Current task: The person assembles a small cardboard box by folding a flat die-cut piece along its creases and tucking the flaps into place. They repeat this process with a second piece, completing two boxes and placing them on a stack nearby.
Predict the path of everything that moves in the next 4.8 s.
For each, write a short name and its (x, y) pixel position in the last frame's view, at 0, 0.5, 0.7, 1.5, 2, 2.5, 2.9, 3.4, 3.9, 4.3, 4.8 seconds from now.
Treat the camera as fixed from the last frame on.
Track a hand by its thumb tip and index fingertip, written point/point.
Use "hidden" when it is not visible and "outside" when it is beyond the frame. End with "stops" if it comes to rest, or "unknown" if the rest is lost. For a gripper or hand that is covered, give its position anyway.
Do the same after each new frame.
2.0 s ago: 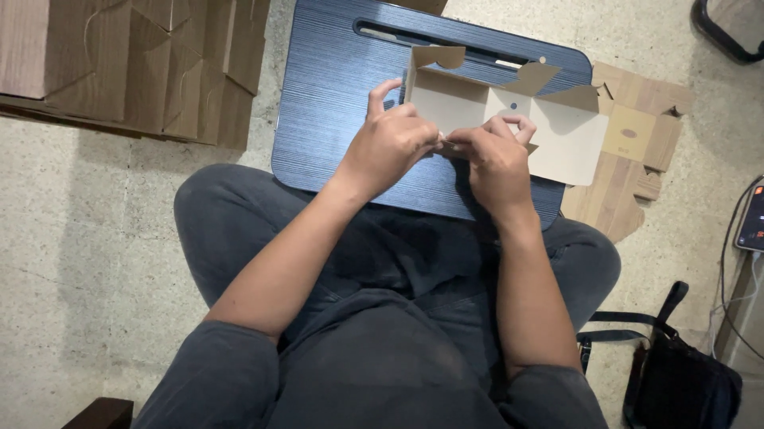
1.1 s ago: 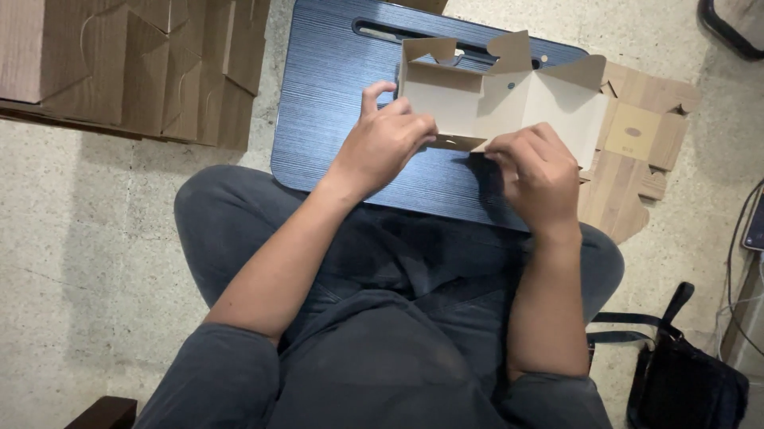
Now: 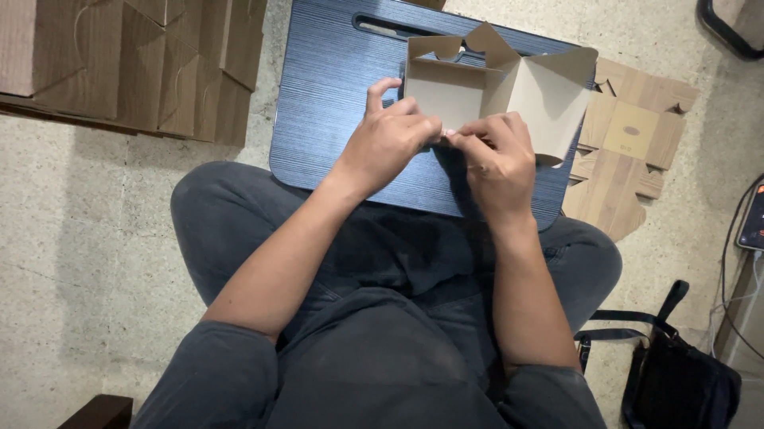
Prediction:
wood-patterned cardboard box: (483, 98) (483, 91) (478, 102) (442, 91) (415, 77) stops
left hand: (440, 133)/(435, 133) (450, 145)/(442, 133) (440, 132)/(434, 127) (442, 138)/(457, 135) (421, 124)/(426, 118) (419, 126)/(421, 125) (422, 126)/(423, 120) (421, 127)/(421, 125) (421, 127)/(421, 120) (405, 114)/(397, 115) (417, 113)/(412, 118)
right hand: (453, 126)/(453, 139) (449, 147)/(453, 149) (469, 152)/(494, 161) (523, 88)/(521, 87) (462, 125)/(463, 123) (476, 124)/(479, 129) (460, 124)/(455, 120) (461, 122)/(450, 119) (455, 120)/(445, 118) (454, 124)/(445, 120) (462, 121)/(450, 123)

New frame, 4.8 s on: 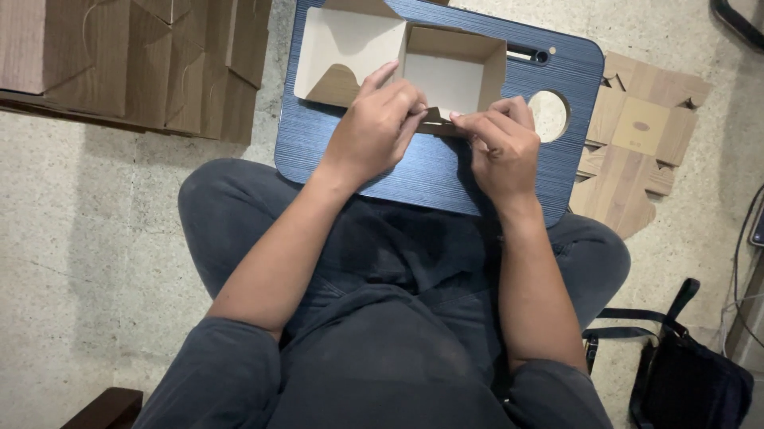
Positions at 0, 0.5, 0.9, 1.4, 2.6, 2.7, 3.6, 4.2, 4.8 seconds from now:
wood-patterned cardboard box: (424, 74) (425, 75) (432, 66) (437, 90) (463, 96) (461, 93) (454, 146) (458, 154) (427, 155)
left hand: (422, 109)/(417, 114) (437, 120)/(432, 129) (427, 118)/(432, 130) (390, 90)/(383, 102) (459, 143)/(460, 78) (457, 144)/(451, 67) (445, 207)/(457, 79) (447, 213)/(464, 93) (399, 85)/(436, 107)
right hand: (468, 116)/(455, 119) (460, 121)/(455, 123) (444, 133)/(449, 133) (487, 124)/(459, 106) (484, 128)/(491, 125) (480, 129)/(488, 124) (515, 155)/(498, 140) (503, 177)/(497, 131) (434, 207)/(477, 116)

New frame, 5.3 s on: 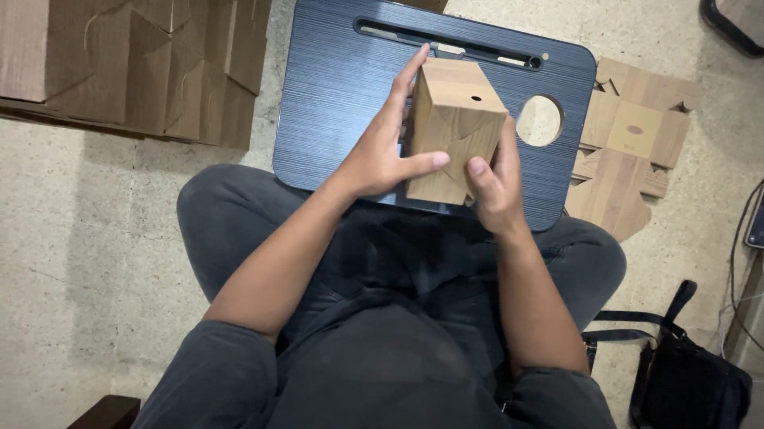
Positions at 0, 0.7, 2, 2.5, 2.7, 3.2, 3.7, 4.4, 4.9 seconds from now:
left hand: (450, 155)/(422, 49) (436, 128)/(416, 54) (444, 129)/(428, 80) (419, 102)/(436, 83) (415, 99)/(443, 108) (436, 170)/(435, 63) (449, 144)/(441, 60) (447, 148)/(440, 64) (447, 150)/(437, 72)
right hand: (475, 159)/(477, 108) (470, 154)/(456, 140) (462, 147)/(468, 133) (473, 209)/(495, 107) (446, 213)/(488, 116) (491, 162)/(514, 86) (494, 159)/(521, 91) (491, 167)/(525, 93) (506, 174)/(467, 122)

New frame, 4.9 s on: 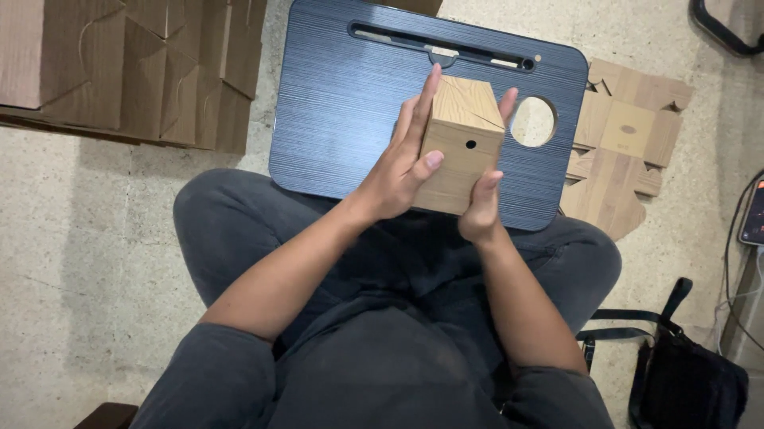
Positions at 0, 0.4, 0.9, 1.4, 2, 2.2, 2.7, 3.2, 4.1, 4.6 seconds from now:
wood-patterned cardboard box: (460, 143) (415, 100) outside outside outside outside stops
flat die-cut cardboard piece: (625, 139) (625, 139) (625, 139) (625, 139) (625, 139) (625, 139) (625, 139) (625, 139) (665, 130) (656, 128)
left hand: (443, 151)/(432, 74) (400, 130)/(364, 66) (423, 122)/(386, 53) (427, 153)/(418, 112) (423, 157)/(419, 117) (423, 156)/(421, 113) (430, 153)/(432, 123) (455, 163)/(463, 153) (463, 172)/(467, 162) (460, 173)/(465, 161)
right hand: (502, 173)/(462, 123) (445, 175)/(460, 98) (482, 75)/(532, 2) outside outside outside (601, 50)/(606, 28) (582, 98)/(607, 71) (594, 104)/(593, 80) (601, 99)/(599, 83)

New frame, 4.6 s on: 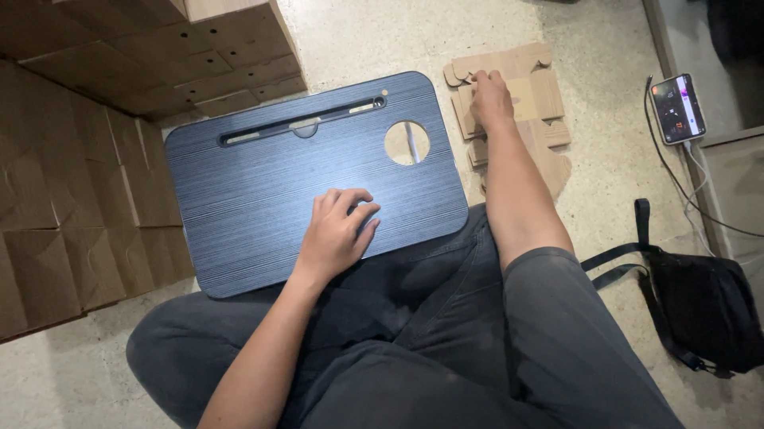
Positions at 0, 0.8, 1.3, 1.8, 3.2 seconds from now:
flat die-cut cardboard piece: (517, 110) (502, 115) (534, 109) (475, 104) (238, 215)
left hand: (376, 220)/(374, 209) (372, 228)/(369, 219) (371, 230)/(369, 220) (324, 193)/(315, 170) (336, 217)/(303, 167)
right hand: (483, 93)/(475, 81) (507, 85)/(526, 87) (555, 62)/(553, 59) (688, 114)/(709, 68) (389, 158)/(399, 119)

